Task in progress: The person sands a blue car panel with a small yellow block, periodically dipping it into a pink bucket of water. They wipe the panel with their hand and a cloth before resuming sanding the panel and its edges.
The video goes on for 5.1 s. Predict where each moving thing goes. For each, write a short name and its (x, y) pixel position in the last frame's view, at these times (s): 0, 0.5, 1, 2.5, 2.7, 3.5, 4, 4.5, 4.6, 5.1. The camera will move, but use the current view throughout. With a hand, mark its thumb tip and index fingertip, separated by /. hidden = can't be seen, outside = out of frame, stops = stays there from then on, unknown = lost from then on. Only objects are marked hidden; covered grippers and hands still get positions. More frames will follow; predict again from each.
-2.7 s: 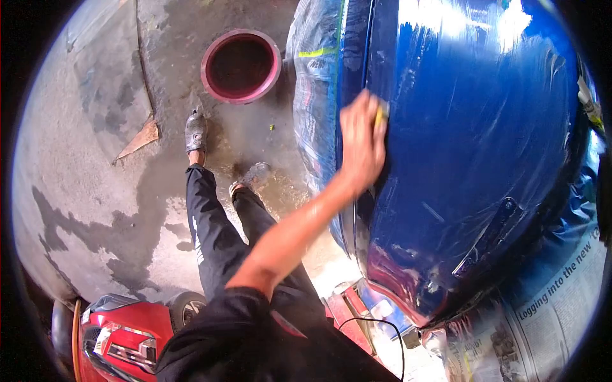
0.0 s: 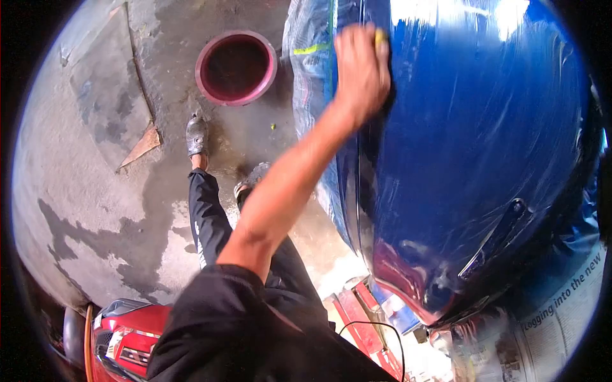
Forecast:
yellow sanding block with sandpaper: hidden hidden (373, 55) (478, 39) (475, 81) (462, 104) (500, 78) (521, 42) (525, 46) (547, 68)

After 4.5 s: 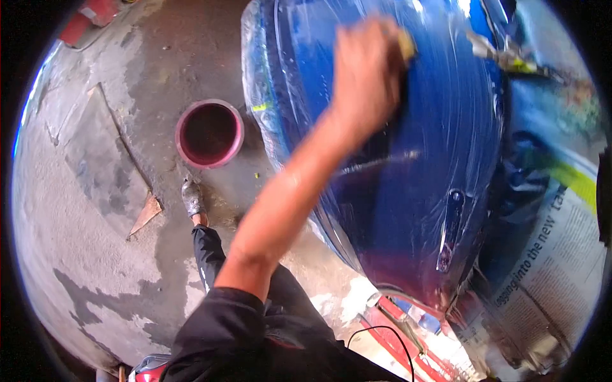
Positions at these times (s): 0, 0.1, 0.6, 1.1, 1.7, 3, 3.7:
yellow sanding block with sandpaper: (404, 45) (409, 46) (436, 56) (463, 68) (460, 160) (395, 130) (326, 74)
left hand: (391, 60)/(395, 44) (390, 7)/(385, 4) (428, 71)/(439, 43) (446, 85)/(455, 60) (446, 159)/(462, 137) (390, 135)/(391, 107) (327, 85)/(321, 63)

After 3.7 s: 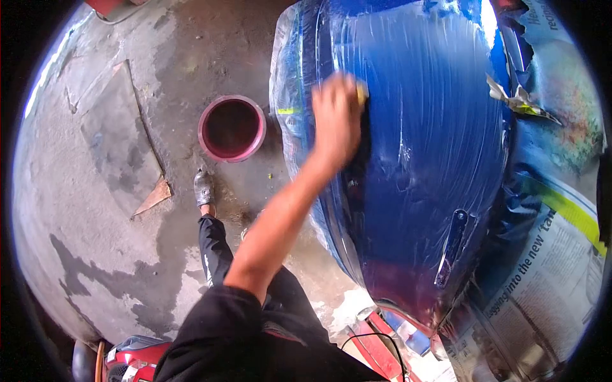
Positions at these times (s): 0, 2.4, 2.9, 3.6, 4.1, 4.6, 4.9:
yellow sanding block with sandpaper: (360, 92) hidden hidden (266, 136) (256, 215) (259, 229) (309, 205)

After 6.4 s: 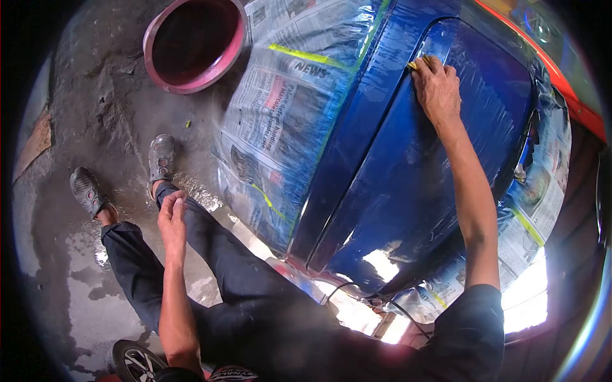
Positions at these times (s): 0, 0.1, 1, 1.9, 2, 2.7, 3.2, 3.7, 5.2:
yellow sanding block with sandpaper: (416, 67) (402, 94) (409, 77) (400, 81) (355, 175) (400, 97) (403, 105) (440, 30) (443, 32)
left hand: (178, 199)/(182, 193) (177, 199)/(181, 194) (175, 195)/(179, 190) (178, 197)/(182, 193) (178, 195)/(182, 191) (175, 195)/(179, 190) (163, 189)/(167, 184) (160, 163)/(164, 159) (160, 162)/(165, 157)
right hand: (416, 76)/(419, 61) (406, 108)/(409, 90) (419, 89)/(415, 73) (406, 101)/(404, 83) (369, 183)/(363, 164) (406, 109)/(406, 87) (407, 113)/(409, 94) (442, 36)/(443, 31) (444, 39)/(444, 29)

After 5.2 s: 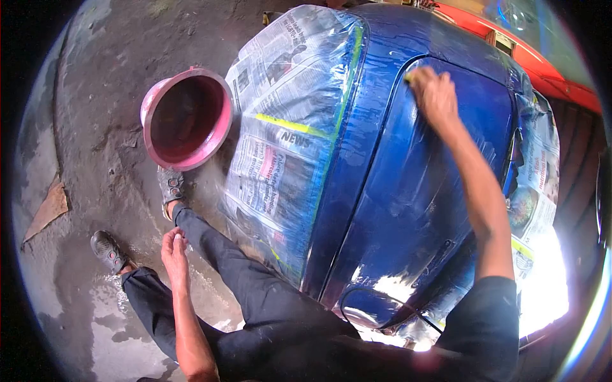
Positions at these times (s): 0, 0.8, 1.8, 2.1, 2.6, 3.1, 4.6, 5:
yellow sanding block with sandpaper: (412, 78) (409, 64) (388, 116) (398, 74) (404, 62) (408, 82) (238, 134) (193, 130)
left hand: (177, 236)/(180, 230) (175, 234)/(177, 227) (173, 234)/(176, 229) (174, 235)/(177, 229) (171, 236)/(174, 229) (172, 234)/(176, 228) (242, 143)/(240, 137) (188, 126)/(192, 128)
right hand: (414, 86)/(413, 75) (411, 68)/(412, 59) (397, 124)/(394, 111) (401, 77)/(401, 67) (406, 66)/(408, 59) (409, 86)/(412, 78) (241, 152)/(239, 130) (205, 146)/(206, 129)

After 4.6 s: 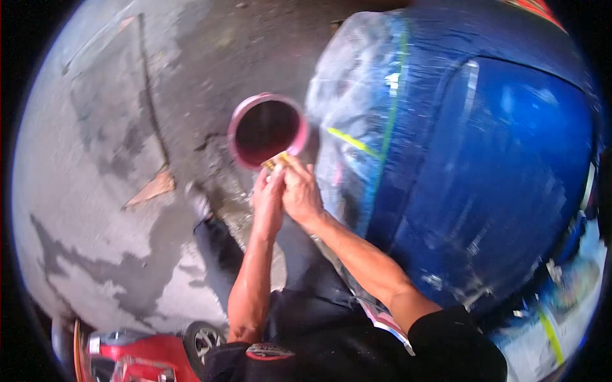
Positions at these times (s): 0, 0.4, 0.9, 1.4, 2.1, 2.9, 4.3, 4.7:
yellow sanding block with sandpaper: (277, 161) (261, 149) hidden hidden (293, 108) (487, 113) (473, 87) (476, 70)
left hand: (277, 169)/(282, 162) (257, 146)/(262, 146) (261, 130)/(253, 130) (257, 135)/(254, 133) (304, 110)/(291, 105) (481, 130)/(497, 106) (477, 99)/(474, 80) (478, 80)/(476, 65)
right hand: (278, 175)/(279, 158) (270, 162)/(271, 148) (269, 140)/(266, 142) (280, 137)/(276, 145) (466, 85)/(474, 56) (466, 269)/(477, 251) (469, 272)/(471, 262) (471, 271)/(473, 261)

